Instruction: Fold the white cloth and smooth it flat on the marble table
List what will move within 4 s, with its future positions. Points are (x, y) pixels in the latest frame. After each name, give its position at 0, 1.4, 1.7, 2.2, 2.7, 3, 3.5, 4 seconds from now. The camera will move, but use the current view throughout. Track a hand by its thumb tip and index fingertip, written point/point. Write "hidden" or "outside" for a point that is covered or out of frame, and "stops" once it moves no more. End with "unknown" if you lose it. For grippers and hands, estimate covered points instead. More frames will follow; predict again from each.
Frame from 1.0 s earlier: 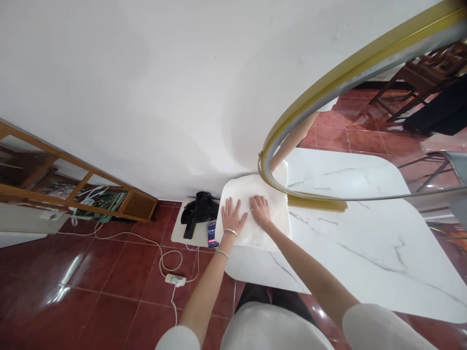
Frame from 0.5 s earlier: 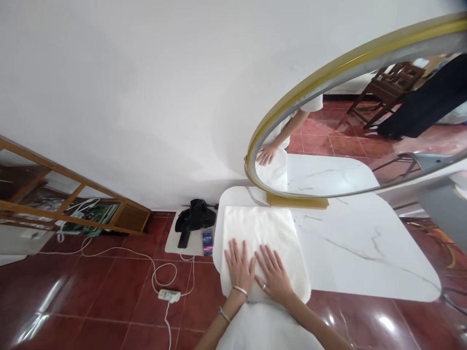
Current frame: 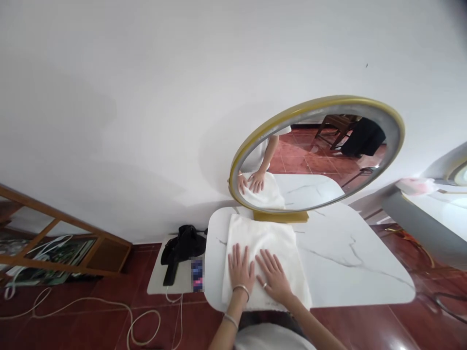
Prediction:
white cloth: (265, 262) (427, 193) (325, 163) (345, 158) (335, 151) (339, 151) (338, 148) (304, 154)
left hand: (249, 262)/(247, 247) (376, 138)/(356, 137) (279, 96)/(277, 98) (362, 98)/(360, 93) (336, 87)/(338, 89) (389, 119)/(385, 110) (362, 110)/(363, 91) (256, 140)/(254, 122)

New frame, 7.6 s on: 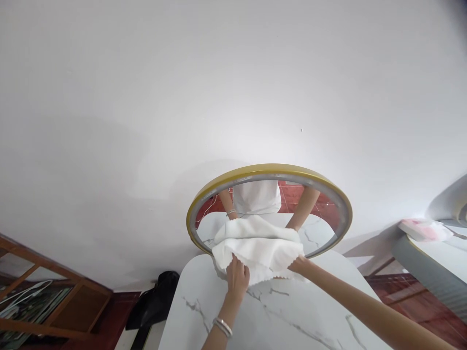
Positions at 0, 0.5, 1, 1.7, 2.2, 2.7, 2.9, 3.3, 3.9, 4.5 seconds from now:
white cloth: (258, 259) (305, 217) (289, 271) (290, 280) (293, 283) (305, 349) outside outside outside outside
left hand: (242, 263)/(244, 267) (295, 214)/(290, 199) (273, 280)/(274, 274) (259, 279)/(248, 270) (259, 276)/(255, 271) (236, 313)/(234, 309) (229, 314)/(226, 311) (236, 312)/(234, 311) outside (293, 282)/(296, 274)

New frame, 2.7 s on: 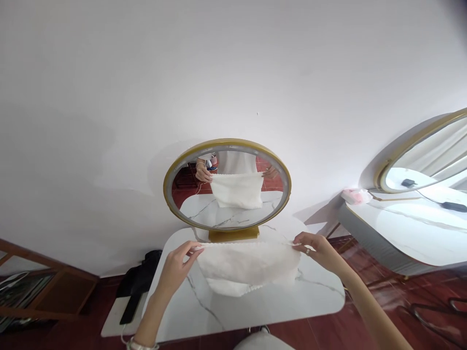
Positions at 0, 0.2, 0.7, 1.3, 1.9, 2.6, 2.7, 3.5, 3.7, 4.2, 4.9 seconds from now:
white cloth: (248, 264) (246, 268) (254, 255) outside (297, 278) (289, 263) (286, 257) (286, 253) (286, 249) (296, 262) (290, 241)
left hand: (202, 250)/(201, 250) (195, 249)/(195, 250) (198, 242)/(198, 244) (239, 309)/(244, 329) (257, 240)/(261, 236) (272, 232)/(264, 223) (271, 227)/(263, 221) (271, 224)/(263, 222) unknown
right hand: (295, 245)/(295, 248) (294, 246)/(295, 251) (313, 239)/(314, 239) (392, 338)/(379, 326) (310, 231)/(310, 232) (284, 235)/(283, 224) (282, 229)/(281, 219) (287, 234)/(286, 223) (284, 226)/(283, 216) (304, 267)/(305, 248) (300, 238)/(300, 228)

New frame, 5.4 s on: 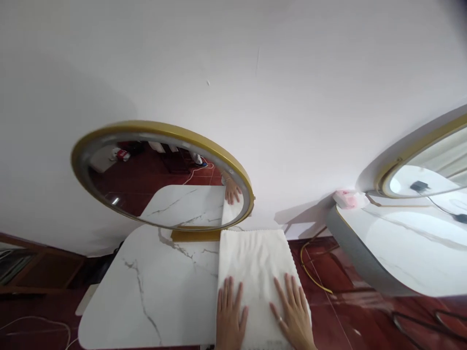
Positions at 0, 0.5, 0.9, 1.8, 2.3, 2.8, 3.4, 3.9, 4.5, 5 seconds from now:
white cloth: (260, 285) (259, 258) (255, 293) (229, 262) (178, 283) (189, 288) (139, 305) (154, 269) (142, 291) (151, 276)
left hand: (240, 305)/(243, 284) (242, 269)/(242, 253) (234, 318)/(235, 296) (216, 263)/(213, 249) (167, 265)/(165, 251) (187, 267)/(187, 249) (142, 275)/(141, 259) (158, 239)/(158, 228) (144, 272)/(141, 255) (150, 257)/(147, 243)
right hand: (272, 302)/(277, 279) (265, 269)/(268, 251) (264, 314)/(267, 289) (236, 267)/(245, 252) (184, 264)/(191, 248) (198, 265)/(209, 250) unknown

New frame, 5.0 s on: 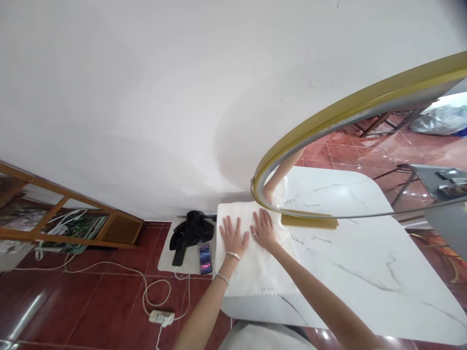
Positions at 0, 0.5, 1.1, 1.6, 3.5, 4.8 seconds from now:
white cloth: (254, 251) (249, 233) (254, 275) (308, 283) hidden (461, 153)
left hand: (246, 232)/(239, 218) (239, 221)/(235, 209) (235, 289)/(230, 274) (290, 284)/(285, 262) unknown
right hand: (252, 226)/(254, 212) (253, 216)/(250, 209) (246, 301)/(241, 276) (293, 297)/(296, 278) outside outside

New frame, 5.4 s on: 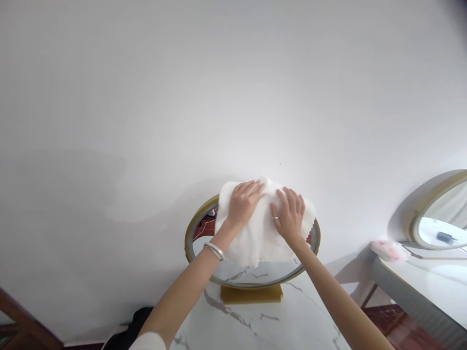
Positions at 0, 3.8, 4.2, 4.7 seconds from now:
white cloth: (261, 222) (290, 225) (294, 292) (293, 288)
left hand: (264, 195)/(267, 186) (276, 236)/(270, 219) (282, 305)/(281, 288) (265, 290)/(265, 288)

